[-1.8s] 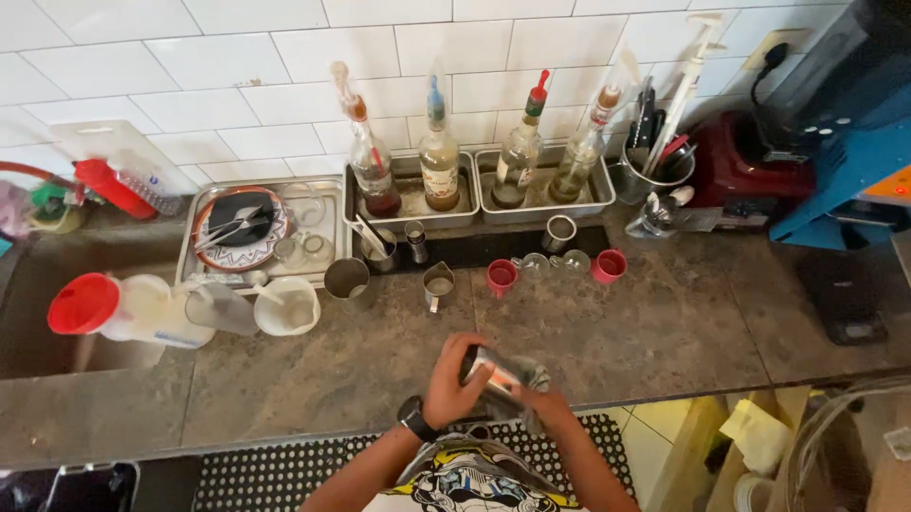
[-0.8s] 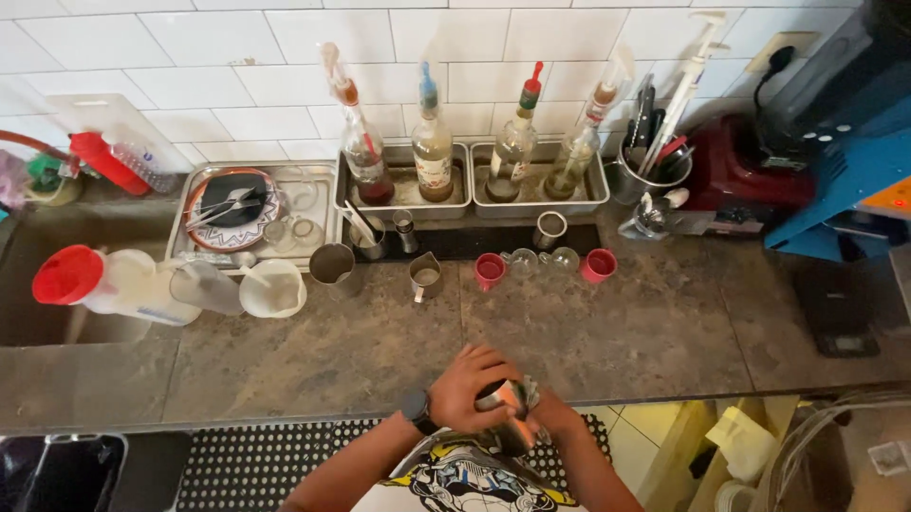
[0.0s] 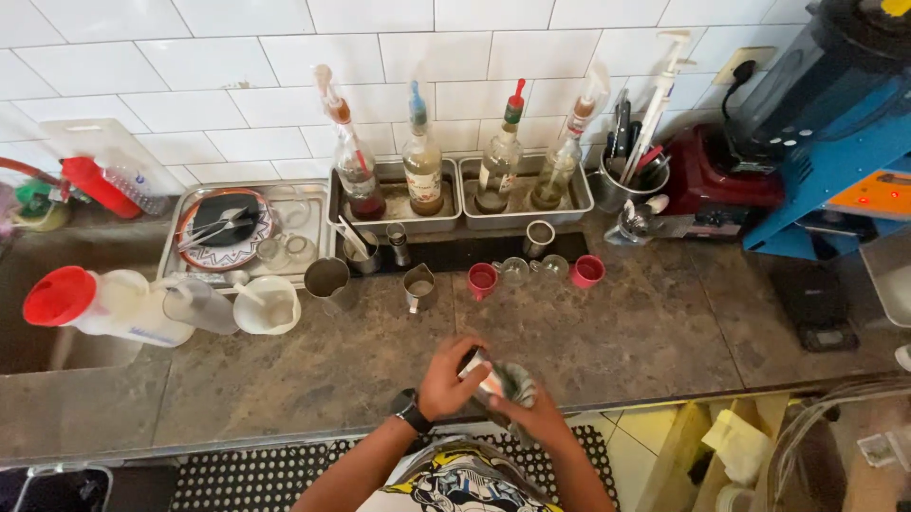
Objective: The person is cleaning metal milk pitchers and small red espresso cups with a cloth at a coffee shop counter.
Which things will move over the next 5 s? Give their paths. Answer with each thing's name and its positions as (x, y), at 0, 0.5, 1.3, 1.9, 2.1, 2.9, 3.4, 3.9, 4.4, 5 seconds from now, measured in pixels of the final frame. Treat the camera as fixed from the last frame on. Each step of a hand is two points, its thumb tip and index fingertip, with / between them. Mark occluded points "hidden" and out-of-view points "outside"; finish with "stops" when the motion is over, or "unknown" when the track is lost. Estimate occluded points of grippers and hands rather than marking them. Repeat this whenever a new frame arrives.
steel shaker tin: (487, 378) (500, 375) (474, 394) (476, 362) (488, 371) (495, 373) (482, 381) (442, 399) (393, 395) (368, 399)
green striped cloth: (518, 388) (537, 384) (506, 388) (507, 366) (520, 361) (512, 399) (517, 387) (482, 405) (412, 411) (417, 408)
left hand: (486, 369)/(486, 349) (499, 391)/(489, 351) (470, 391)/(472, 361) (462, 347)/(450, 342) (494, 396)/(479, 349) (486, 386)/(473, 353) (486, 394)/(470, 358) (435, 428)/(440, 374) (386, 382)/(387, 368) (361, 420)/(356, 359)
right hand: (492, 403)/(495, 365) (509, 388)/(527, 354) (499, 418)/(482, 381) (473, 390)/(498, 338) (521, 352)/(505, 362) (536, 369)/(513, 368) (510, 392)/(507, 355) (488, 383)/(475, 387) (389, 411)/(408, 379) (388, 436)/(405, 389)

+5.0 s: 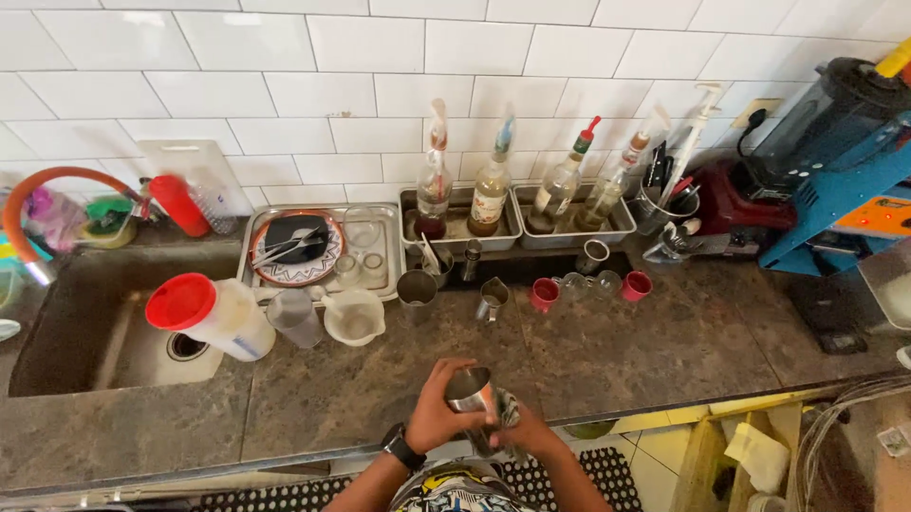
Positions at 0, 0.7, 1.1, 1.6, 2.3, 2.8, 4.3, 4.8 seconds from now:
steel shaker tin: (474, 405) (463, 422) (481, 420) (452, 388) (459, 410) (474, 403) (466, 412) (483, 395)
green striped cloth: (508, 415) (497, 432) (510, 433) (489, 402) (496, 446) (511, 409) (496, 421) (511, 418)
left hand: (490, 419)/(476, 364) (455, 417)/(460, 363) (465, 401)/(462, 372) (471, 409)/(438, 364) (453, 407)/(459, 372) (465, 393)/(469, 399) (473, 430)/(466, 386) (494, 424)/(464, 371)
right hand: (491, 441)/(487, 400) (468, 439)/(476, 421) (472, 427)/(488, 405) (477, 398)/(479, 363) (473, 431)/(479, 438) (472, 410)/(509, 373) (463, 433)/(480, 406) (504, 394)/(495, 398)

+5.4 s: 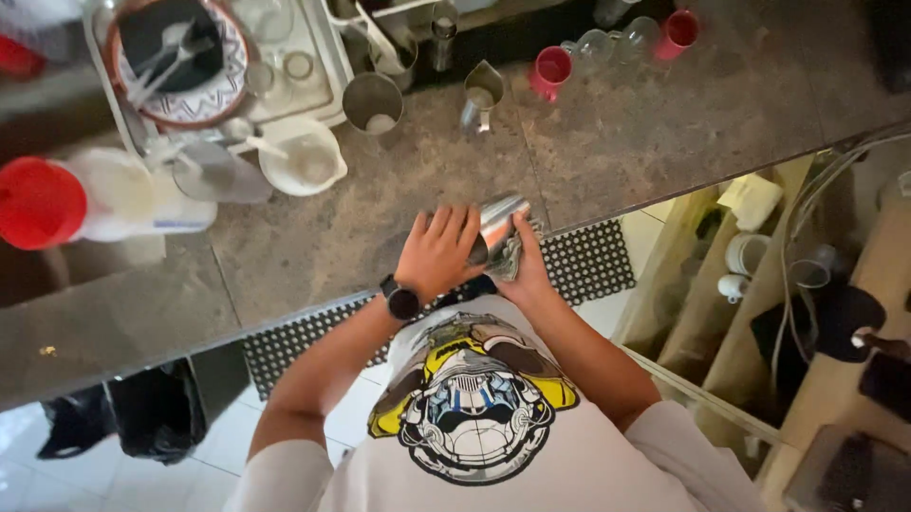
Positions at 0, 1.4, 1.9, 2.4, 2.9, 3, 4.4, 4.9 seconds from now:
steel shaker tin: (494, 228) (579, 211) (581, 180) (593, 170) (613, 168) (615, 170) (624, 171) (622, 161)
green striped cloth: (510, 253) (571, 179) (604, 172) (608, 176) (609, 196) (609, 198) hidden hidden
left hand: (495, 261)/(476, 204) (569, 241)/(608, 181) (564, 199)/(595, 131) (580, 189)/(621, 123) (612, 182)/(657, 117) (614, 186)/(660, 118) (629, 188)/(663, 120) (627, 186)/(650, 111)
right hand: (515, 208)/(495, 212) (580, 170)/(551, 177) (585, 170)/(587, 181) (614, 180)/(602, 164) (629, 168)/(601, 161) (628, 166)/(601, 159) (644, 148)/(603, 143) (644, 144)/(602, 141)

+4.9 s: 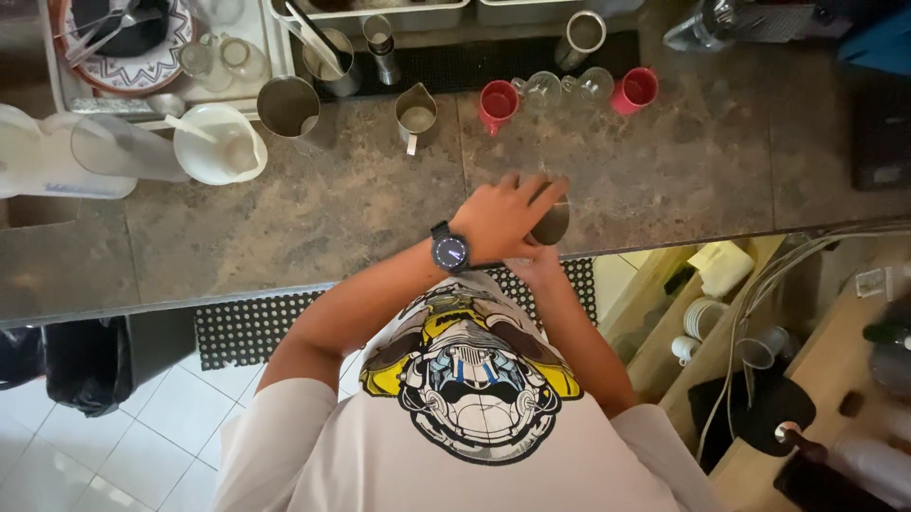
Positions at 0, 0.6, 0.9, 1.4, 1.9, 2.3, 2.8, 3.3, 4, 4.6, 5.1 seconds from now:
steel shaker tin: (544, 218) (522, 233) (507, 242) (506, 227) (485, 204) (532, 224) (492, 195) (424, 223) (359, 229) (348, 254) (279, 199)
green striped cloth: hidden hidden hidden (509, 256) (529, 229) (564, 221) (508, 231) (461, 243) (415, 244) (408, 268) (413, 263)
left hand: (536, 245)/(563, 178) (494, 244)/(550, 214) (481, 255)/(535, 227) (501, 247)/(532, 203) (501, 215)/(488, 154) (526, 251)/(508, 200) (502, 201)/(474, 176) (440, 191)/(404, 176) (359, 201)/(345, 173) (347, 281)/(363, 219) (316, 224)/(291, 169)
right hand: (574, 206)/(540, 191) (603, 240)/(569, 228) (547, 201)/(517, 194) (540, 200)/(512, 195) (508, 213)/(502, 239) (588, 220)/(555, 207) (483, 241)/(512, 192) (441, 259)/(441, 205) (364, 224)/(410, 233) (384, 224)/(392, 237) (394, 239)/(447, 262)

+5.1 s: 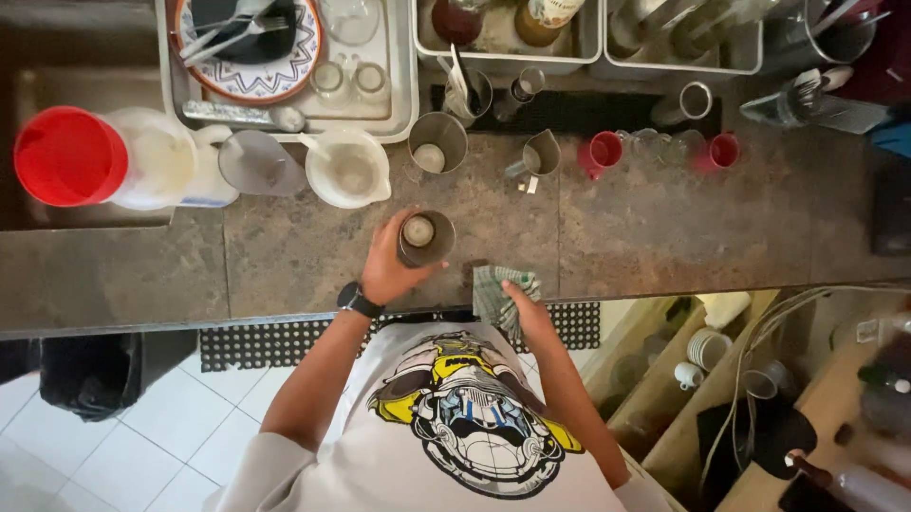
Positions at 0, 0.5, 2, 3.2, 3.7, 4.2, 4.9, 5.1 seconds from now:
steel shaker tin: (424, 238) (418, 219) (415, 233) stops
green striped cloth: (503, 296) (521, 286) (511, 311) (570, 242) (594, 222) (616, 225) (632, 235) (631, 239)
steel milk pitcher with handle: (537, 156) (537, 156) (537, 156) (516, 166) (561, 216) (589, 224) (600, 230) (598, 230)
left hand: (441, 260)/(416, 204) (441, 240)/(405, 189) (492, 284)/(499, 277) (533, 182)/(502, 150) (562, 239)/(544, 206) (578, 232)/(570, 207) (605, 241)/(580, 205) (602, 244)/(579, 209)
right hand: (497, 275)/(528, 294) (509, 268)/(540, 288) (515, 315)/(517, 289) (625, 239)/(581, 228) (595, 236)/(594, 199) (623, 216)/(602, 195) (635, 220)/(611, 195) (632, 221)/(605, 198)

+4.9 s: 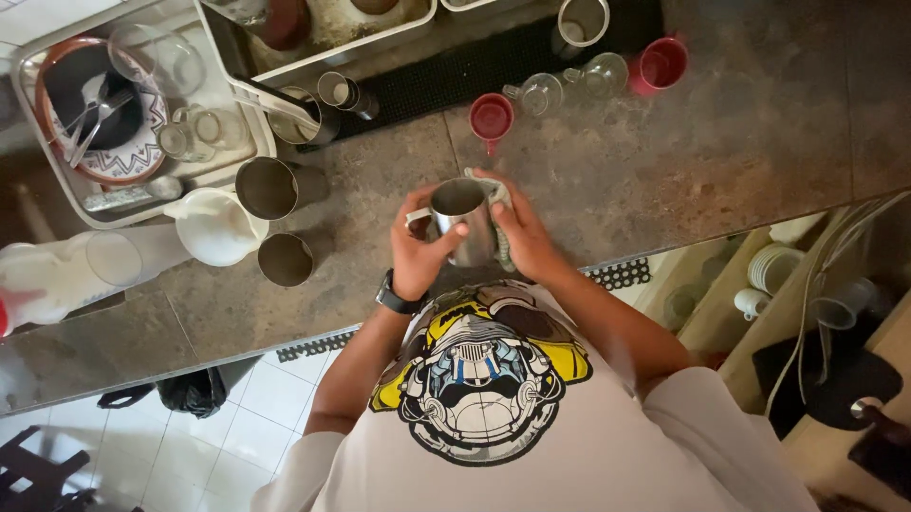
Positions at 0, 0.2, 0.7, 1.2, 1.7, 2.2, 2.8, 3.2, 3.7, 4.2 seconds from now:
green striped cloth: (500, 216) (500, 221) (500, 221) (495, 234) (497, 236) (498, 211) (502, 212) (502, 227) (481, 251) (461, 276)
steel milk pitcher with handle: (463, 218) (461, 218) (460, 214) (449, 205) (457, 213) (471, 224) (470, 222) (472, 239) (437, 241) (415, 281)
left hand: (473, 228)/(444, 187) (472, 231)/(444, 192) (475, 231)/(440, 193) (473, 224)/(423, 183) (477, 227)/(438, 195) (479, 221)/(451, 196) (481, 223)/(447, 188) (482, 239)/(452, 209) (425, 222)/(394, 208) (413, 270)/(386, 250)
right hand: (493, 201)/(472, 170) (487, 204)/(468, 174) (490, 195)/(470, 166) (483, 207)/(467, 182) (486, 207)/(466, 190) (499, 196)/(473, 166) (493, 197)/(498, 163) (496, 214)/(494, 180) (473, 246)/(467, 209) (451, 274)/(461, 238)

